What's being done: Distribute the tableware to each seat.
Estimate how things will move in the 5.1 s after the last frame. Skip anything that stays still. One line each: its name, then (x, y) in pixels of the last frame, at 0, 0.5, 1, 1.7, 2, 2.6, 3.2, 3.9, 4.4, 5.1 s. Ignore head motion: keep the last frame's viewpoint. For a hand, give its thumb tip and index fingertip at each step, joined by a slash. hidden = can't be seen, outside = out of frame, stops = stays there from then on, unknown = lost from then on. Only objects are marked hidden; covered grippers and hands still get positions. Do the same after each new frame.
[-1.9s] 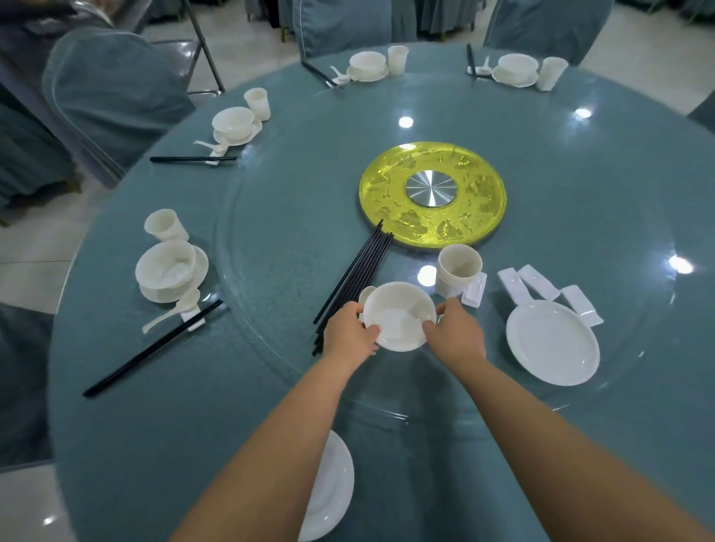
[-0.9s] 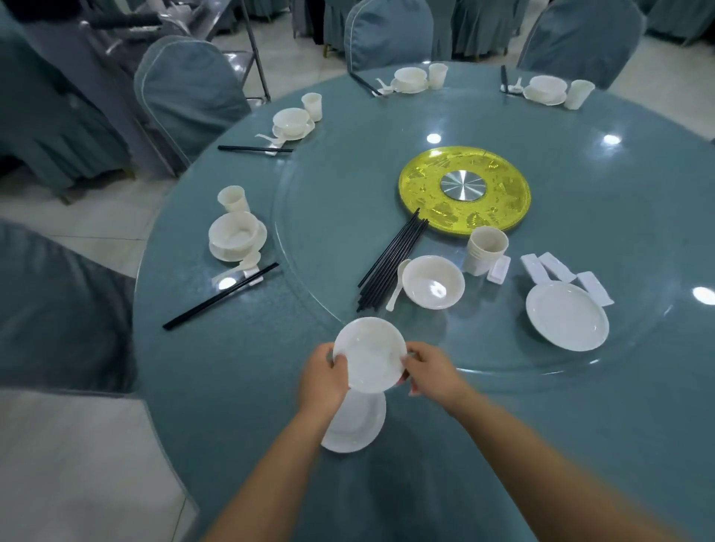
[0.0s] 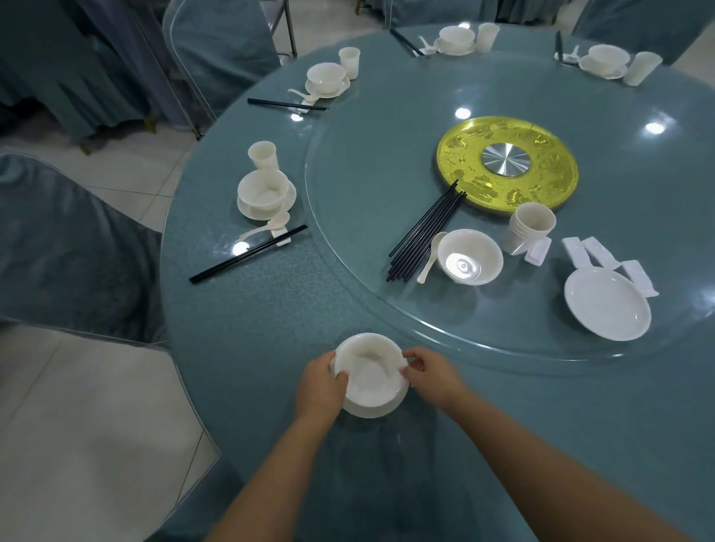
white cup: (531, 225) (531, 225) (531, 225) (542, 225) (543, 219) (563, 199) (473, 252) (342, 312) (330, 320) (325, 322)
left hand: (344, 372)/(347, 362) (372, 325)/(357, 305) (463, 257)/(461, 269) (533, 216)/(534, 213) (539, 217)/(555, 212) (560, 199)/(569, 184) (481, 252)/(472, 241) (327, 306)/(335, 301) (314, 317)/(322, 313) (315, 369)/(320, 369)
right hand: (400, 367)/(397, 359) (451, 352)/(465, 317) (522, 291)/(531, 275) (563, 258)/(556, 223) (560, 255)/(558, 214) (577, 241)/(586, 196) (507, 295)/(492, 247) (388, 338)/(362, 307) (367, 338)/(345, 314) (388, 341)/(378, 320)

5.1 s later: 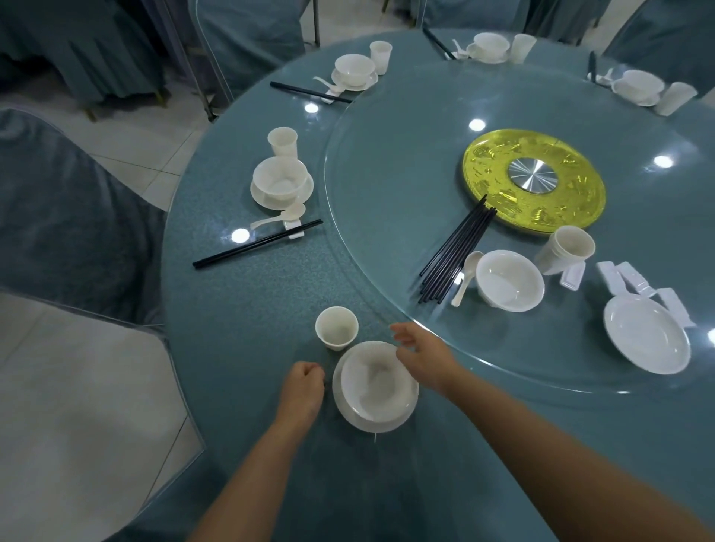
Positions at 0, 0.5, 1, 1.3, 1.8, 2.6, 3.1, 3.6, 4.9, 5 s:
white chopstick rest: (573, 275) (573, 275) (573, 275) (573, 275) (573, 275) (573, 275) (548, 279) (523, 347) (486, 395) (483, 397)
left hand: (319, 373)/(324, 375) (333, 379)/(320, 362) (328, 379)/(319, 359) (351, 373)/(352, 353) (404, 348)/(405, 329) (459, 339)/(441, 304) (460, 342)/(440, 304) (457, 355)/(443, 317) (472, 384)/(478, 387) (463, 392)/(476, 392)
right hand: (400, 352)/(390, 328) (409, 371)/(408, 342) (446, 357)/(439, 337) (503, 377)/(521, 348) (489, 387)/(514, 350) (535, 304)/(547, 276) (531, 309)/(539, 283) (528, 366)/(533, 357) (492, 400)/(499, 395) (490, 402)/(498, 399)

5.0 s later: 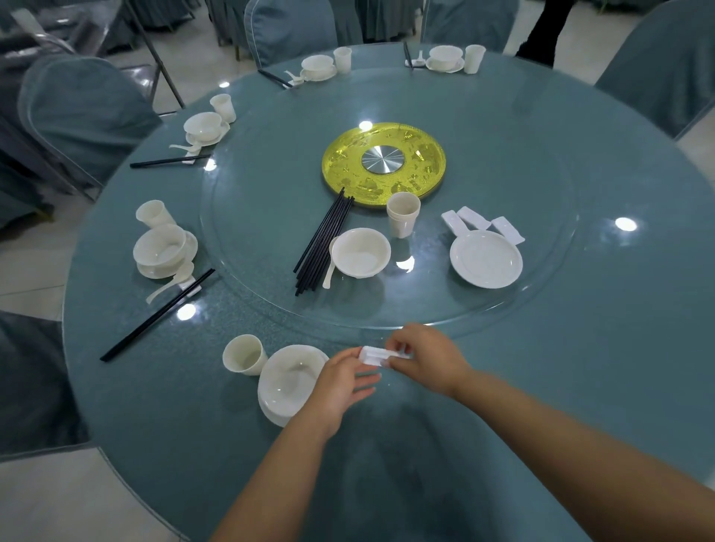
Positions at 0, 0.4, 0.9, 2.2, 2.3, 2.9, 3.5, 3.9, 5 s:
white chopstick rest: (378, 356) (368, 349) (368, 369) (367, 398) (366, 396) (356, 391) stops
left hand: (362, 360)/(375, 355) (363, 349)/(383, 354) (360, 358)/(359, 349) (336, 384)/(337, 370) (333, 381)/(334, 368) (321, 379)/(321, 364) (324, 360)/(327, 348) (316, 317)/(317, 309) (314, 271)/(308, 280)
right hand: (383, 359)/(390, 353) (378, 360)/(381, 350) (390, 369)/(372, 355) (374, 404)/(375, 385) (373, 403)/(376, 386) (362, 395)/(364, 378) (380, 354)/(386, 315) (392, 328)/(397, 299) (421, 307)/(425, 291)

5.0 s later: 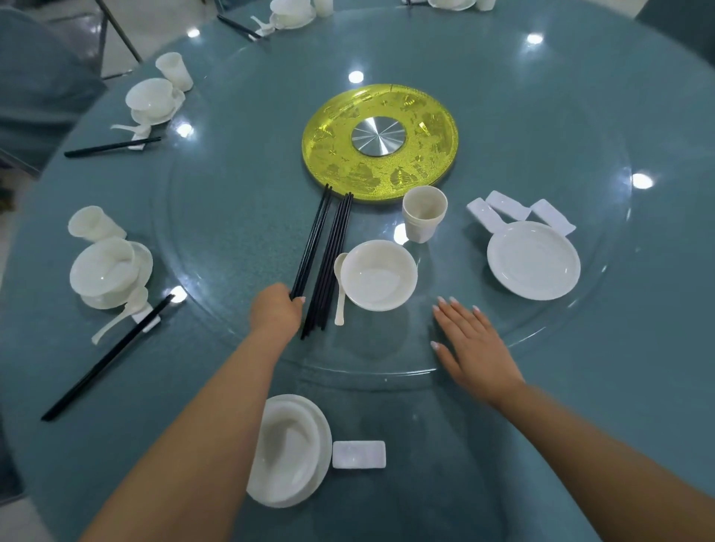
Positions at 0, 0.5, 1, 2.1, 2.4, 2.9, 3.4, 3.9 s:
pair of black chopsticks: (311, 246) (298, 253) (368, 274) (362, 446) (368, 474) (376, 482) (387, 483) (387, 484)
left hand: (299, 296)/(291, 310) (282, 314)/(294, 320) (350, 405)/(364, 403) outside outside/(346, 526) outside/(358, 522) (379, 536)/(375, 514) (382, 533)/(374, 509)
right hand: (436, 342)/(439, 315) (434, 345)/(442, 309) (401, 335)/(385, 343) (343, 483)/(348, 485) (348, 508)/(361, 522) (356, 510)/(371, 520) (371, 506)/(385, 512) (371, 503)/(385, 509)

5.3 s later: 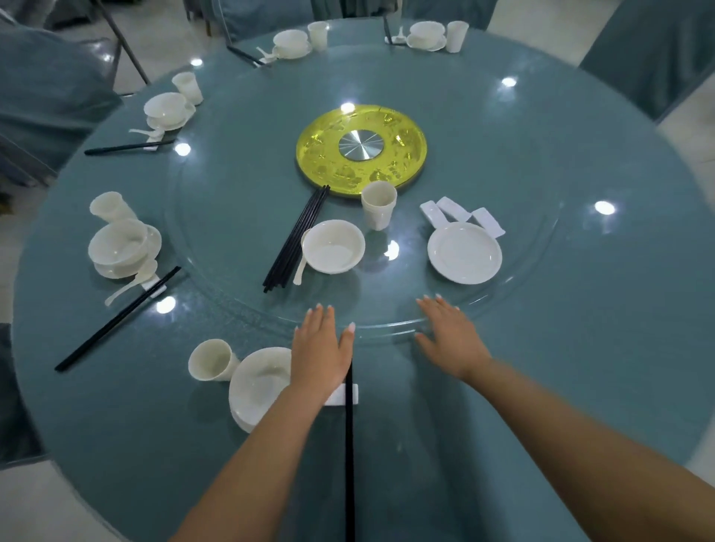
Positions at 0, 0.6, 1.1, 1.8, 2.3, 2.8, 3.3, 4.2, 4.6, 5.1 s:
white soup spoon: (302, 258) (302, 258) (302, 258) (297, 241) (286, 234) (317, 312) (319, 395) (322, 403) (322, 401) (322, 395)
left hand: (349, 323)/(327, 302) (339, 321)/(316, 297) (292, 286)/(285, 283) (287, 262)/(284, 273) (282, 260)/(283, 270) (322, 341)/(321, 348) (326, 424)/(331, 427) (319, 431)/(324, 433) (319, 433)/(325, 434) (305, 447)/(306, 439)
right hand: (417, 330)/(420, 295) (399, 313)/(392, 289) (383, 300)/(384, 272) (401, 302)/(397, 274) (406, 306)/(407, 275) (383, 341)/(384, 332) (331, 410)/(326, 408) (372, 401)/(367, 395) (371, 404)/(368, 386) (365, 390)/(361, 364)

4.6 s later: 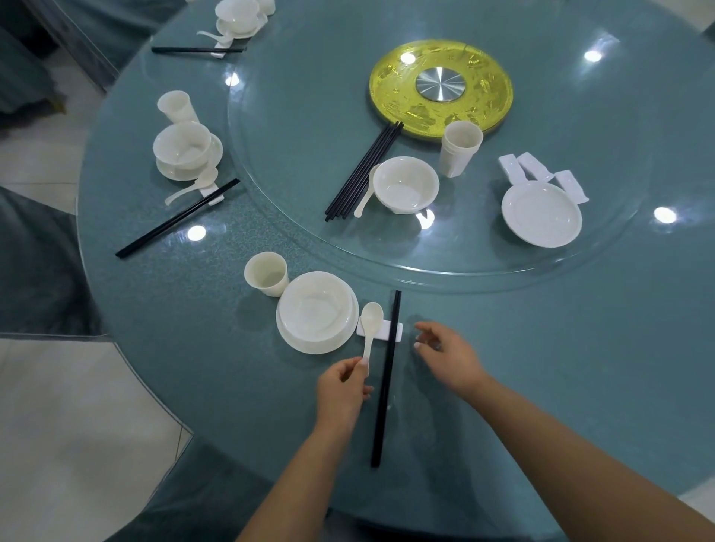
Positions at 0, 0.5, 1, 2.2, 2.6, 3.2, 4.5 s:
left hand: (362, 359)/(366, 361) (348, 367)/(349, 361) (358, 309)/(360, 301) (456, 301)/(443, 263) (473, 308)/(460, 277) (528, 450)/(516, 393) outside
right hand: (416, 343)/(414, 327) (414, 328)/(412, 304) (454, 304)/(463, 261) (513, 297)/(521, 257) (538, 307)/(545, 267) (608, 463)/(618, 401) outside

